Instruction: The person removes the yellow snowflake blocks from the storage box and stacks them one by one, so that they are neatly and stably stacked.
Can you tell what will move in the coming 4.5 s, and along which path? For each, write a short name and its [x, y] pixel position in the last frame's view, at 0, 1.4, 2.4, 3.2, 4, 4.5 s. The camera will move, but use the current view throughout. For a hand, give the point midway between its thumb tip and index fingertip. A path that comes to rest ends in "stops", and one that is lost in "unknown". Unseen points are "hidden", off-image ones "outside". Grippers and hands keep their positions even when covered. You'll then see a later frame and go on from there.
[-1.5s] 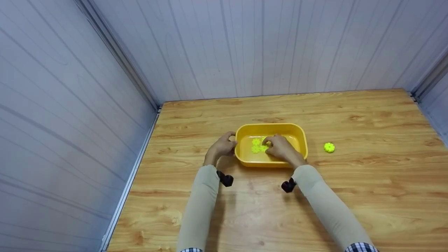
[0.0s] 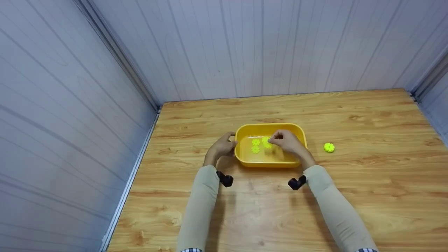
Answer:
yellow snowflake block: [267, 144] [295, 131] [319, 136] [329, 146] stops
right hand: [268, 139] [297, 126] [322, 131] [331, 141] stops

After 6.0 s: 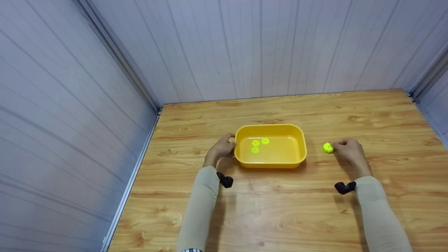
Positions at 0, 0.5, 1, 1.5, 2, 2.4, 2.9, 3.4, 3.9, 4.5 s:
right hand: [331, 143] [334, 140] [327, 134] [309, 129] [289, 130] [275, 134] [266, 140] [258, 146] [253, 149] [255, 151]

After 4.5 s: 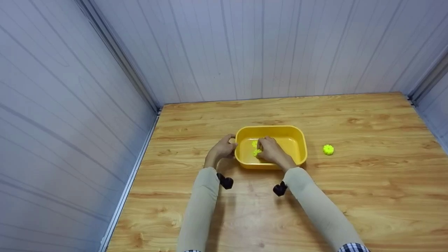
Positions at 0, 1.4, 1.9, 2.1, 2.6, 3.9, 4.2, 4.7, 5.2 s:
yellow snowflake block: [256, 152] [266, 143] [279, 136] [286, 134] [302, 133] [328, 146] stops
right hand: [255, 152] [267, 139] [281, 132] [288, 130] [304, 129] [330, 142] stops

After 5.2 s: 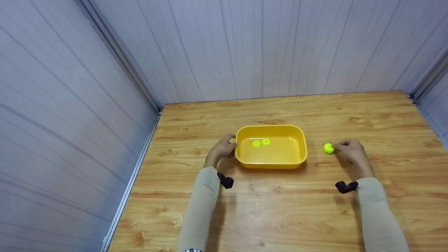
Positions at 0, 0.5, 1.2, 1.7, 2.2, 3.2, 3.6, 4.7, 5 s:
yellow snowflake block: [266, 141] [266, 141] [266, 141] [266, 141] [266, 141] [268, 146] [268, 148] [279, 136] [284, 134]
right hand: [332, 144] [329, 138] [302, 130] [280, 131] [267, 137] [266, 145] [267, 143] [280, 132] [286, 130]

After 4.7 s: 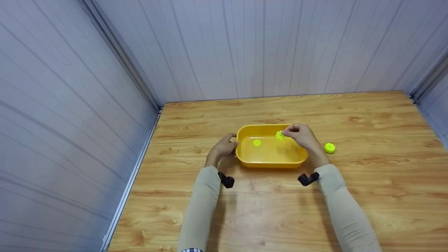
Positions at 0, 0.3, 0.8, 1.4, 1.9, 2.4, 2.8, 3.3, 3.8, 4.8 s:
yellow snowflake block: [280, 135] [285, 134] [298, 132] [313, 137] [326, 142] [329, 146] stops
right hand: [281, 131] [287, 130] [300, 128] [315, 132] [328, 137] [332, 142] [333, 142] [332, 141] [333, 141] [299, 128]

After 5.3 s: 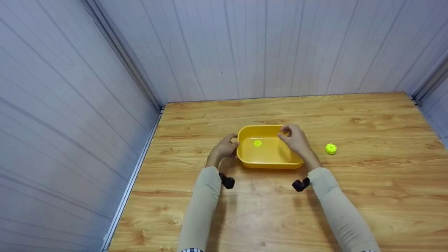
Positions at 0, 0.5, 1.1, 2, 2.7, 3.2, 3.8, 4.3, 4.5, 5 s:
yellow snowflake block: [258, 143] [258, 143] [258, 143] [259, 151] [267, 142] [276, 136] [297, 130] [316, 132] [321, 136] [331, 144]
right hand: [277, 132] [264, 138] [258, 142] [259, 148] [267, 139] [278, 132] [299, 126] [319, 129] [324, 132] [333, 141]

